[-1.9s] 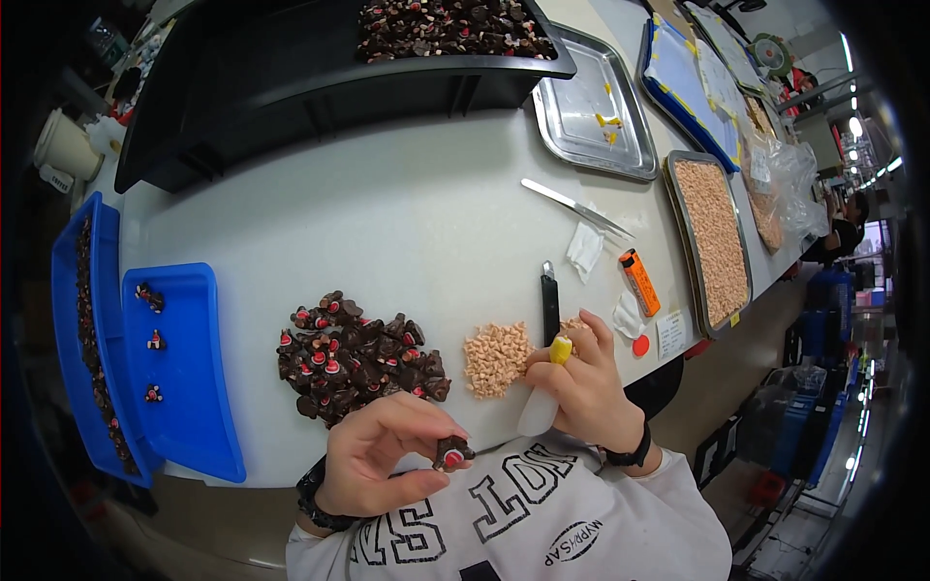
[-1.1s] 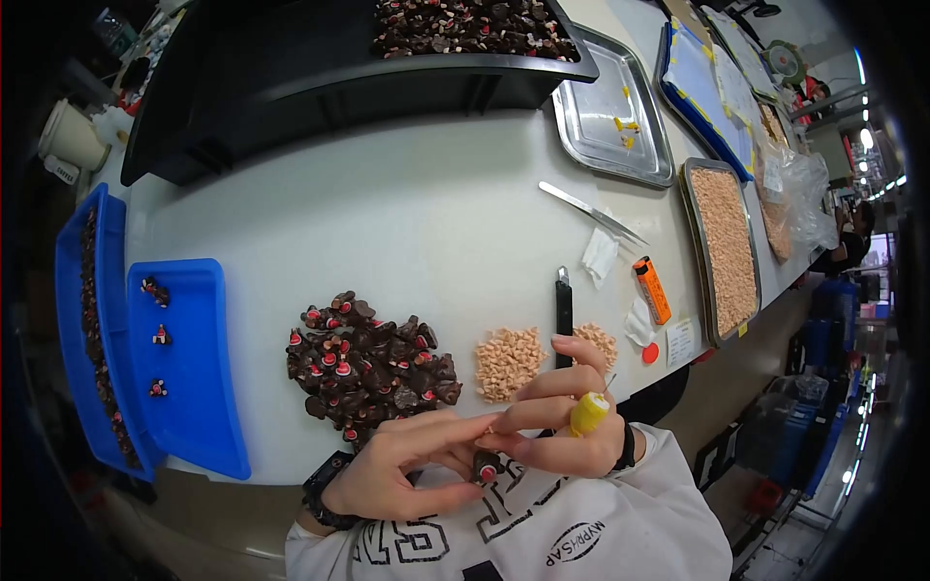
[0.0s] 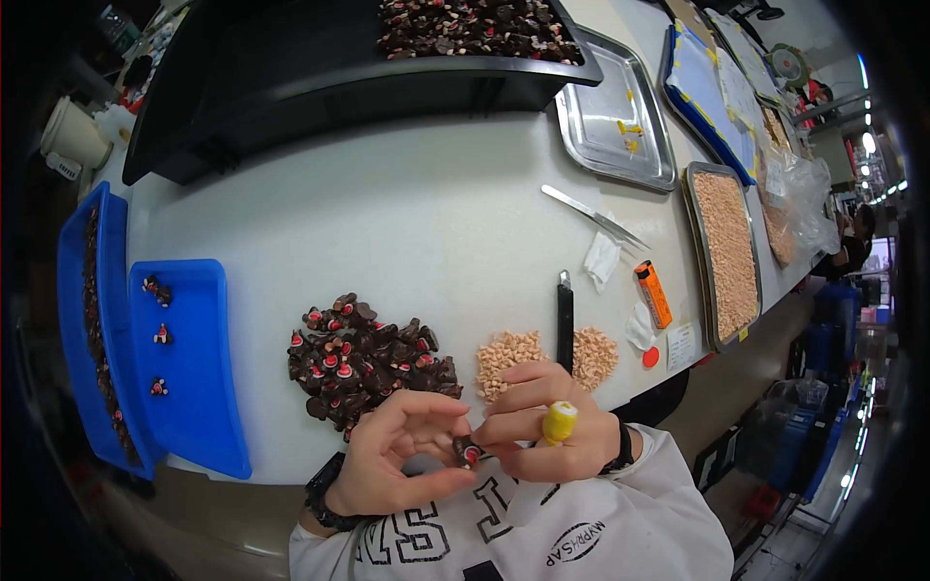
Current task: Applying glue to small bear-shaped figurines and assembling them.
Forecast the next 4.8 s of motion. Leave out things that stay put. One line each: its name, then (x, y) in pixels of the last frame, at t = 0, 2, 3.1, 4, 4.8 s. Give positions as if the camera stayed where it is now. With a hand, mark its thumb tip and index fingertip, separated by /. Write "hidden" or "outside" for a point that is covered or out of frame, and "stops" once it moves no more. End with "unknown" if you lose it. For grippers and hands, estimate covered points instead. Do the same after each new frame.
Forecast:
translucent glue bottle with yellow cap: (552, 442) (560, 435) (586, 445) (591, 449) (579, 445)
brown bear figurine with red face: (466, 452) (449, 435) (156, 346) stops
brown bear figurine with red face: hidden hidden hidden (449, 418) (465, 435)
left hand: (463, 480)/(458, 402) (460, 463)/(445, 418) (454, 422)/(466, 389) (456, 445)/(460, 424) (455, 458)/(460, 411)
right hand: (502, 450)/(515, 457) (488, 444)/(518, 455) (522, 432)/(563, 425) (609, 495)/(528, 434) (593, 462)/(508, 428)

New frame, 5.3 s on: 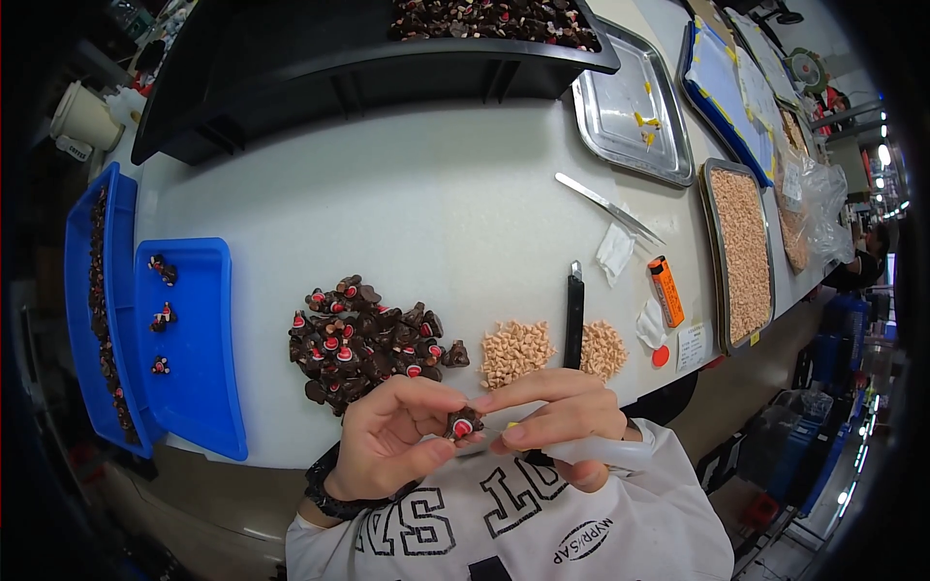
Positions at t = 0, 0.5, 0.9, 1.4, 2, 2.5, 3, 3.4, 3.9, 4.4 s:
translucent glue bottle with yellow cap: (587, 450) (608, 459) (599, 380) (574, 368) (551, 431) (541, 441) (555, 438) (556, 443) (556, 442) (574, 444)
brown bear figurine with red face: (464, 424) (456, 422) (454, 431) (459, 437) (484, 449) (480, 459) (472, 457) (481, 440) (473, 422) (473, 420)
left hand: (447, 445)/(453, 400) (441, 444)/(445, 400) (439, 451)/(446, 407) (444, 456)/(452, 413) (471, 469)/(490, 391) (465, 479)/(488, 407) (452, 476)/(482, 401) (472, 469)/(487, 390) (476, 449)/(473, 399) (479, 442)/(470, 404)
right hand: (603, 469)/(513, 431) (613, 487)/(574, 429) (579, 362)/(587, 355) (567, 362)/(567, 351) (511, 427)/(525, 422) (495, 469)/(494, 443) (505, 443)/(518, 433) (516, 437)/(516, 428) (502, 425)/(515, 439) (504, 420)/(539, 432)

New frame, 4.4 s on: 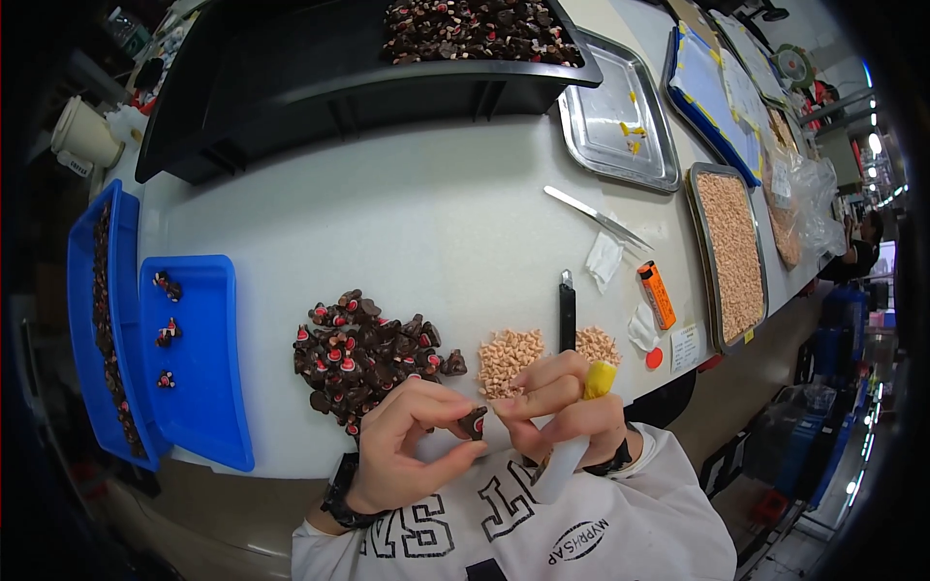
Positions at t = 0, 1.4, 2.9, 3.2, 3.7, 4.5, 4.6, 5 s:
translucent glue bottle with yellow cap: (570, 443) (551, 442) (635, 453) hidden hidden hidden (722, 396) (653, 393)
brown bear figurine with red face: (472, 424) (473, 428) hidden hidden hidden hidden hidden (387, 495)
left hand: (479, 446)/(469, 408) (481, 451)/(472, 405) (461, 433)/(461, 390) (425, 399)/(417, 353) (409, 401)/(429, 352) (405, 472)/(435, 435) (399, 483)/(429, 448) (371, 504)/(400, 468)
right hand: (501, 423)/(535, 432) (488, 426)/(526, 430) (575, 454)/(594, 408) (487, 378)/(492, 325) (377, 292)/(391, 266) (635, 271)/(658, 271) (687, 330)/(712, 335) (642, 373)/(664, 372)

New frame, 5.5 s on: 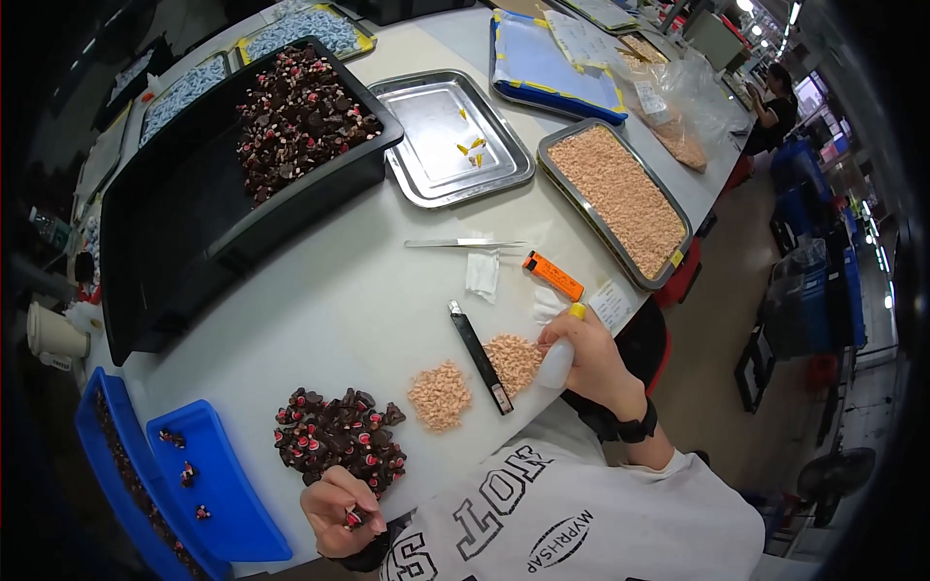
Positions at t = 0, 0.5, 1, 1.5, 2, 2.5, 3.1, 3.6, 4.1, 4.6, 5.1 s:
translucent glue bottle with yellow cap: (559, 354) (546, 357) (425, 479) (470, 452) (496, 453) (492, 448) (491, 442) (498, 438) (494, 430) (459, 476) (478, 455)
brown bear figurine with red face: (355, 517) (403, 519) (435, 508) (467, 494) (460, 505) (424, 470) (425, 461) (312, 519) (194, 493) stops
left hand: (356, 522)/(344, 494) (417, 540)/(414, 493) (441, 518)/(422, 447) (465, 512)/(463, 463) (458, 520)/(457, 455) (427, 489)/(402, 454) (433, 473)/(408, 441) (309, 525)/(279, 511) (331, 487)/(320, 478) (408, 484)/(395, 456) (404, 489)/(392, 452)
right hand: (547, 352)/(556, 340) (543, 352)/(547, 340) (429, 475)/(409, 465) (453, 474)/(440, 452) (461, 472)/(465, 464) (441, 464)/(459, 462) (441, 453)/(454, 456) (456, 459)/(470, 428) (458, 436)/(470, 413) (422, 483)/(438, 481) (505, 497)/(422, 458)

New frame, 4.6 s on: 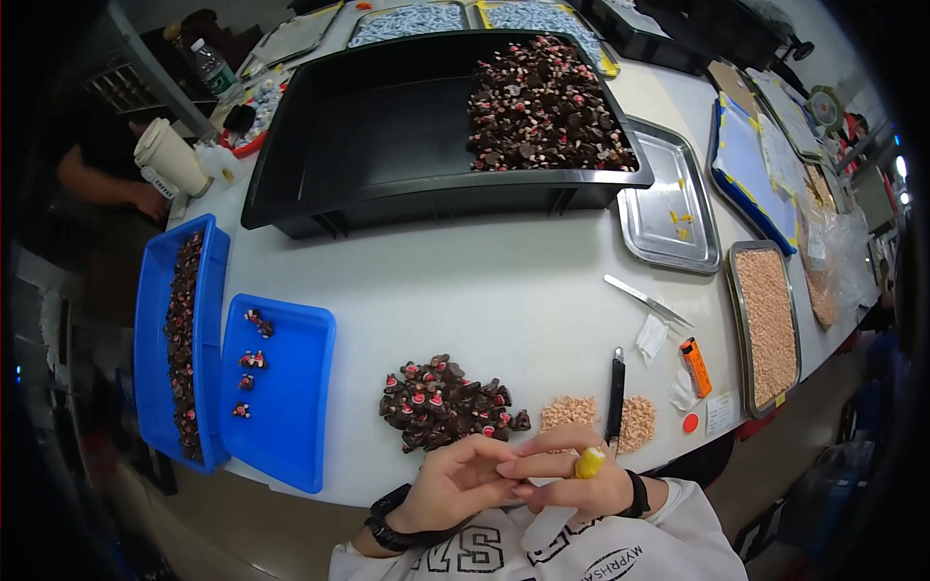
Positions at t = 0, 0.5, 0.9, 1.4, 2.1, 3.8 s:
translucent glue bottle with yellow cap: (562, 501) (613, 491) (605, 482) (604, 485) (636, 490) (617, 484)
left hand: (505, 489)/(514, 459) (500, 492)/(508, 453) (494, 489)/(509, 452) (487, 485)/(497, 450) (489, 493)/(492, 451) (514, 511)/(518, 466)
right hand: (521, 493)/(544, 499) (612, 536)/(561, 474) (630, 497)/(549, 471) (617, 500)/(550, 476) (623, 476)/(629, 473) (553, 481)/(571, 494)

